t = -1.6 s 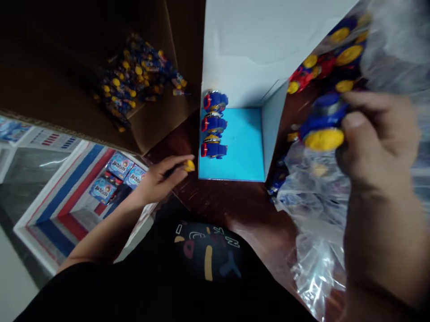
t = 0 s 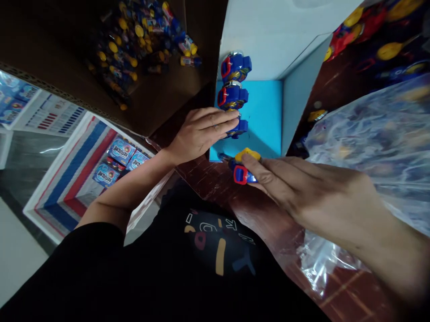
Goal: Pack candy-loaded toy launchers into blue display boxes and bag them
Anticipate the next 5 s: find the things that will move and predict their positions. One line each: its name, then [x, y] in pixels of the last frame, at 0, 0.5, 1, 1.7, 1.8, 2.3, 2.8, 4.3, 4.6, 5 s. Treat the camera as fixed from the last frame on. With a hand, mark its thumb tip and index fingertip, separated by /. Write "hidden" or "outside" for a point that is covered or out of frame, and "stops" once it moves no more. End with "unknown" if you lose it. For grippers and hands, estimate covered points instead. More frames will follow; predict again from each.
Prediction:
blue toy launcher with yellow top: [245, 170] [232, 156] stops
blue toy launcher with yellow top: hidden hidden hidden [332, 149] [334, 153] [314, 156] [366, 95] [299, 67] stops
blue toy launcher with yellow top: hidden hidden hidden hidden hidden hidden hidden [336, 141] [317, 165] [307, 156]
candy tube with yellow cap: hidden hidden hidden [243, 132] [246, 137] [245, 150] [279, 105] hidden hidden hidden
candy tube with yellow cap: hidden hidden hidden hidden hidden hidden hidden [235, 131] [260, 151] [249, 147]
left hand: [226, 135]/[243, 125] [159, 81]/[148, 79] [167, 89]/[167, 77] [260, 141]/[246, 120] [267, 154]/[265, 127] [251, 162]/[278, 142] [271, 121]/[289, 86] [246, 144]/[250, 123] [272, 166]/[283, 148] [254, 157]/[265, 141]
right hand: [268, 171]/[241, 156] [323, 95]/[349, 62] [302, 125]/[313, 114] [322, 169]/[329, 143] [309, 168]/[319, 149] [340, 153]/[311, 132] [372, 103]/[418, 33] [312, 163]/[326, 115] [269, 178]/[285, 157] [290, 185]/[360, 83]

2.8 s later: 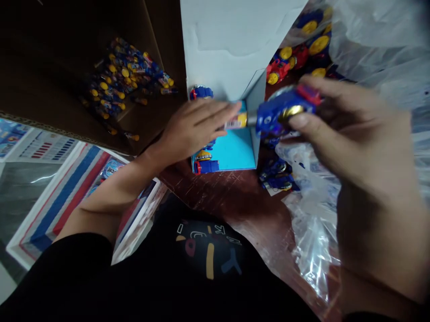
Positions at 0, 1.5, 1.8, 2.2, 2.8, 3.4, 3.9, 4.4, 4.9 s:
blue toy launcher with yellow top: [286, 112] [248, 92] stops
blue toy launcher with yellow top: hidden [266, 147] [258, 167] [255, 160] [278, 139] [262, 124] [252, 114] [281, 149] [261, 164]
candy tube with yellow cap: [234, 122] hidden hidden hidden hidden hidden hidden [243, 105] [244, 116]
candy tube with yellow cap: hidden [198, 145] [217, 160] [213, 157] [225, 147] [243, 126] [248, 138] [254, 153] hidden
left hand: [227, 135]/[235, 108] [207, 155]/[210, 138] [226, 171]/[233, 156] [218, 165]/[224, 151] [232, 157]/[245, 137] [232, 106]/[236, 94] [144, 96]/[124, 90] [166, 118]/[159, 92] [216, 174]/[231, 152]
right hand: [281, 119]/[297, 74] [254, 165]/[256, 129] [229, 181]/[239, 163] [247, 185]/[264, 108] [274, 162]/[284, 108] [261, 127]/[251, 105] [249, 127]/[248, 98] [289, 160]/[278, 135] [263, 172]/[252, 155]

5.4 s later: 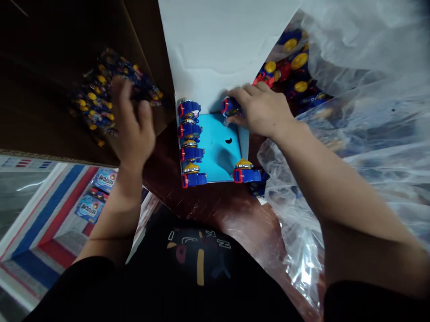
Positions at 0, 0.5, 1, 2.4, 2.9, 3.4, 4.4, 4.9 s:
blue toy launcher with yellow top: [232, 106] [259, 140] [259, 140] [244, 147] stops
red toy launcher with yellow top: hidden hidden hidden hidden [244, 128] [236, 138] [246, 112] [262, 76]
candy tube with yellow cap: [232, 141] [232, 153] [231, 153] hidden hidden hidden hidden hidden
candy tube with yellow cap: hidden hidden hidden [157, 135] [170, 137] [192, 147] [213, 121] [211, 105]
left hand: [152, 105]/[140, 81] [208, 149]/[215, 134] [206, 149]/[215, 135] [164, 142]/[167, 126] [176, 135]/[168, 132] [189, 156]/[202, 136] [206, 132]/[217, 104] [211, 112]/[217, 95]
right hand: [230, 117]/[234, 92] [257, 156]/[256, 130] [249, 155]/[255, 128] unknown

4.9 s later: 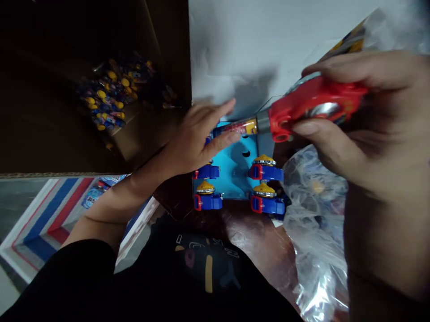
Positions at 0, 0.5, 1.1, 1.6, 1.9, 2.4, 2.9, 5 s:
red toy launcher with yellow top: [312, 106] [262, 122] [235, 122] stops
red toy launcher with yellow top: hidden hidden hidden [289, 92] [347, 85] [276, 200] [260, 178] [260, 146]
candy tube with yellow cap: hidden hidden hidden [167, 109] [152, 113] [198, 177] [187, 169] [228, 150]
left hand: [235, 138]/[242, 114] [220, 119]/[223, 114] [160, 110]/[163, 102] [175, 114]/[173, 110] [168, 114]/[160, 115] [210, 191]/[204, 170] [199, 181]/[193, 163] [224, 136]/[230, 108]
right hand: [279, 135]/[306, 69] [253, 133]/[252, 104] [264, 117]/[266, 85] [273, 88]/[284, 91] [311, 107]/[338, 84] [244, 206]/[270, 191] unknown

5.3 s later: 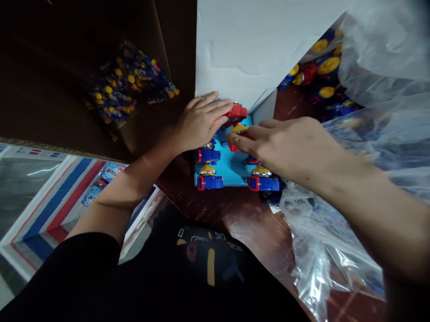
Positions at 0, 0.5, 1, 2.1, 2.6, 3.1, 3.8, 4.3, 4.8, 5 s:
red toy launcher with yellow top: [237, 140] [236, 131] stops
red toy launcher with yellow top: hidden hidden hidden [292, 198] [270, 166] [252, 163] [232, 160] [235, 156] stops
candy tube with yellow cap: hidden hidden hidden [233, 189] [217, 163] hidden hidden hidden hidden hidden
left hand: [230, 119]/[236, 109] [169, 96]/[164, 90] [168, 109]/[163, 100] [250, 201]/[242, 197] [226, 173]/[232, 161] [236, 156]/[250, 114] [230, 134]/[245, 132] [154, 99]/[139, 85] [155, 96]/[147, 90] [161, 94]/[147, 90]
right hand: [247, 140]/[232, 139] [291, 73]/[299, 64] [256, 96]/[274, 74] [290, 203]/[295, 202] [271, 201]/[298, 141] unknown

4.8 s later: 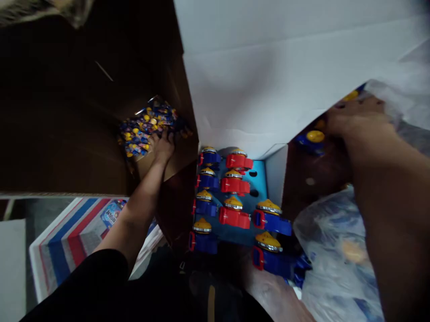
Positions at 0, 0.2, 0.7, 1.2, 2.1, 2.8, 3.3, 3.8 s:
red toy launcher with yellow top: hidden hidden [292, 153] [402, 249] [267, 253] [291, 266] [250, 249] [257, 253]
candy tube with yellow cap: hidden hidden hidden [182, 218] [196, 249] [218, 278] [214, 258] [216, 259]
left hand: [169, 135]/[164, 130] [175, 134]/[164, 129] [176, 154]/[172, 148] [174, 224]/[187, 211] [204, 273]/[214, 257] [205, 272]/[222, 288] [199, 247]/[206, 238] [204, 251]/[211, 241]
right hand: [303, 119]/[323, 121] [308, 138]/[315, 133] [291, 166]/[297, 141] [294, 275]/[326, 243] [261, 311]/outside [281, 310]/[279, 262] outside/[229, 274] outside/[230, 274]

